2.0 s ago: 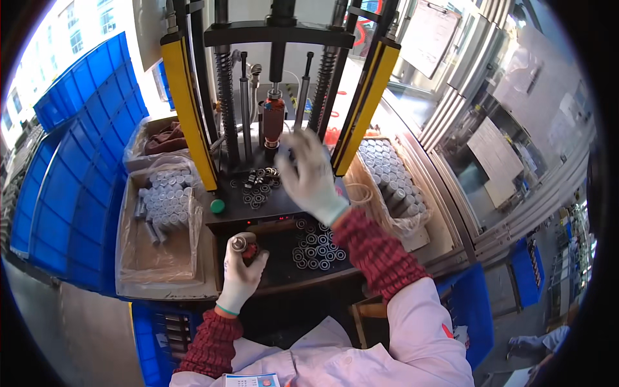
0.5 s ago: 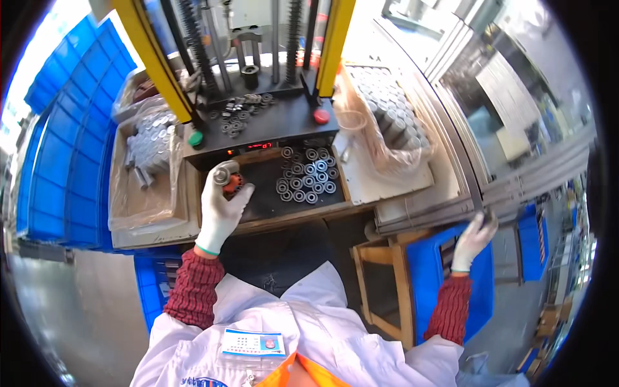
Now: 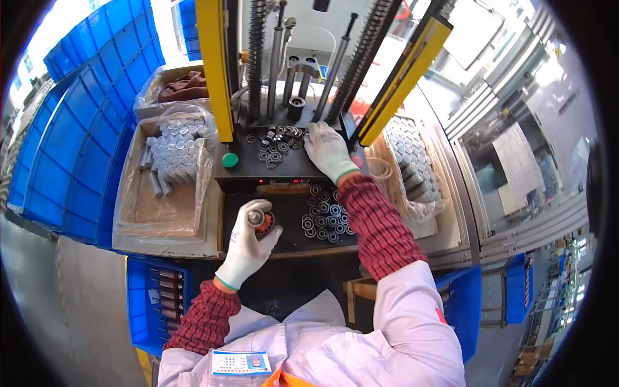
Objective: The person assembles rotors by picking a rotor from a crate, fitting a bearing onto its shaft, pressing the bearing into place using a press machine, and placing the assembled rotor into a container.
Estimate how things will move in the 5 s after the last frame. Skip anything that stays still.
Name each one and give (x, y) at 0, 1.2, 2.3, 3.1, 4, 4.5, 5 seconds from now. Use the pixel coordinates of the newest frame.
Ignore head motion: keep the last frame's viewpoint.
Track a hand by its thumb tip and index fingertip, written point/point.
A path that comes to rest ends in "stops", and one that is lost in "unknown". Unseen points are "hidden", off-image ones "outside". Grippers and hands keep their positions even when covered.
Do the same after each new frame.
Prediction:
dark red rotor with steel shaft: (263, 223) (324, 86) (306, 63) (307, 69) (300, 75) stops
dark red rotor with steel shaft: hidden hidden hidden hidden (171, 313) (174, 305) (179, 290)
left hand: (276, 230)/(266, 205) (409, 324)/(435, 229) (220, 291)/(225, 273) (183, 311)/(183, 305) (175, 313)/(172, 311) (169, 265)/(170, 265) (143, 268)/(149, 271)
right hand: (306, 135)/(310, 129) (326, 78)/(339, 77) (296, 53)/(317, 46) (302, 65)/(316, 55) (247, 190)/(233, 174) (243, 262)/(238, 245) (247, 256)/(246, 237)

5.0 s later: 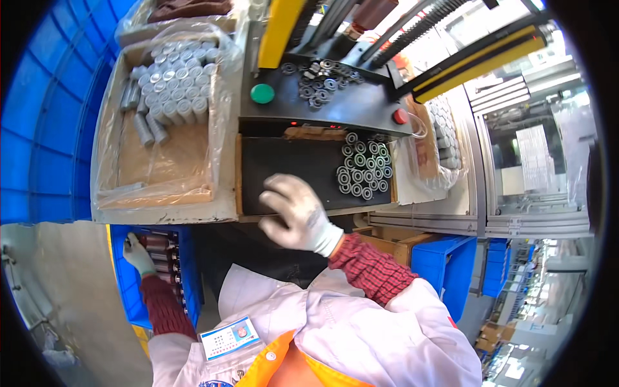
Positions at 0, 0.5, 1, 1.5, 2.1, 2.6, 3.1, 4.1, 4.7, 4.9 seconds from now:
dark red rotor with steel shaft: (372, 12) (372, 12) (372, 12) (372, 12) (372, 12) (372, 12) (419, 154) (424, 251) hidden hidden
dark red rotor with steel shaft: (183, 271) (225, 249) (303, 175) (308, 169) hidden hidden (322, 181) (258, 153) (309, 179) (306, 186)
small steel ball bearing: hidden hidden hidden (349, 138) hidden hidden (319, 162) (225, 122) (286, 159) (289, 173)
left hand: (127, 235)/(134, 236) (188, 227)/(193, 214) (298, 140)/(299, 136) (311, 146)/(308, 141) (333, 165)/(331, 144) (319, 156)/(309, 132) (323, 178)/(318, 155) (272, 154)/(260, 130) (310, 184)/(304, 155) (311, 192)/(303, 164)
right hand: (272, 219)/(272, 195) (324, 155)/(329, 143) (337, 165)/(332, 150) (353, 156)/(349, 135) (321, 137)/(326, 130) (299, 129)/(313, 122) outside (444, 247)/(438, 250) (356, 89)/(359, 78) (354, 83)/(358, 74)

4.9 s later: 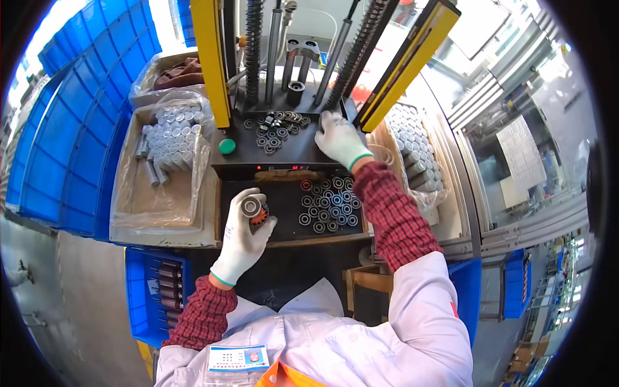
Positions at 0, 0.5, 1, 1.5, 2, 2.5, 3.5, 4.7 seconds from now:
dark red rotor with steel shaft: (257, 214) (257, 197) (326, 75) (306, 53) (299, 59) stops
dark red rotor with steel shaft: hidden hidden hidden hidden hidden (172, 303) (159, 299) (257, 205)
small steel ball bearing: (251, 206) (263, 175) (381, 64) (325, 4) hidden hidden hidden hidden
small steel ball bearing: (322, 124) (288, 86) (288, 86) (288, 86) hidden hidden hidden hidden
left hand: (271, 221)/(260, 198) (274, 206)/(256, 183) (259, 216)/(253, 195) (258, 217)/(256, 206) (179, 295)/(176, 290) (177, 300)/(173, 300) (141, 289)/(143, 289) (270, 200)/(262, 176)
right hand: (316, 127)/(321, 118) (292, 159)/(292, 115) (320, 66)/(340, 58) (294, 45)/(319, 35) (236, 142)/(231, 123) (252, 182)/(241, 161) (275, 231)/(267, 219) (251, 184)/(256, 173)

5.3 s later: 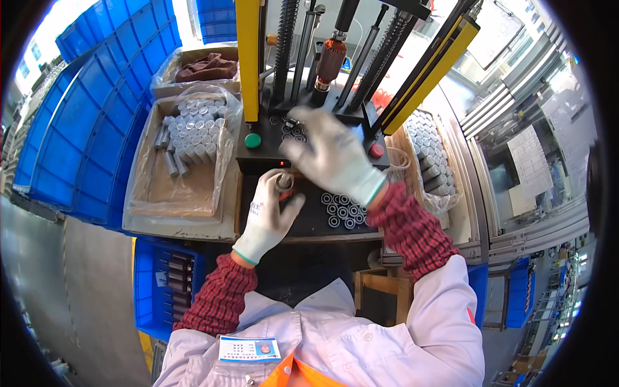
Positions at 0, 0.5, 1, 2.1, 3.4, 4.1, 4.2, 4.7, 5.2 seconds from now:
dark red rotor with steel shaft: (331, 60) (434, 204) (467, 294) hidden hidden hidden hidden hidden hidden
dark red rotor with steel shaft: (284, 192) (279, 207) (255, 200) (267, 206) (276, 191) (347, 72) (336, 64) (325, 57) (325, 57)
small steel ball bearing: (284, 181) (280, 198) (240, 184) (261, 198) (278, 174) (382, 56) (363, 36) (336, 28) hidden
left hand: (297, 201)/(287, 180) (288, 214)/(278, 194) (254, 190)/(245, 171) (277, 210)/(270, 189) (293, 203)/(276, 176) (274, 213)/(271, 196) (276, 214)/(273, 198) (275, 216)/(274, 205) (211, 271)/(207, 263)
right hand: (290, 144)/(298, 117) (321, 38)/(327, 23) (488, 275)/(489, 272) (327, 132)/(332, 124) (313, 170)/(315, 122) (339, 69)/(355, 60) (330, 55)/(349, 47) (286, 127)/(290, 108) (256, 153)/(251, 134)

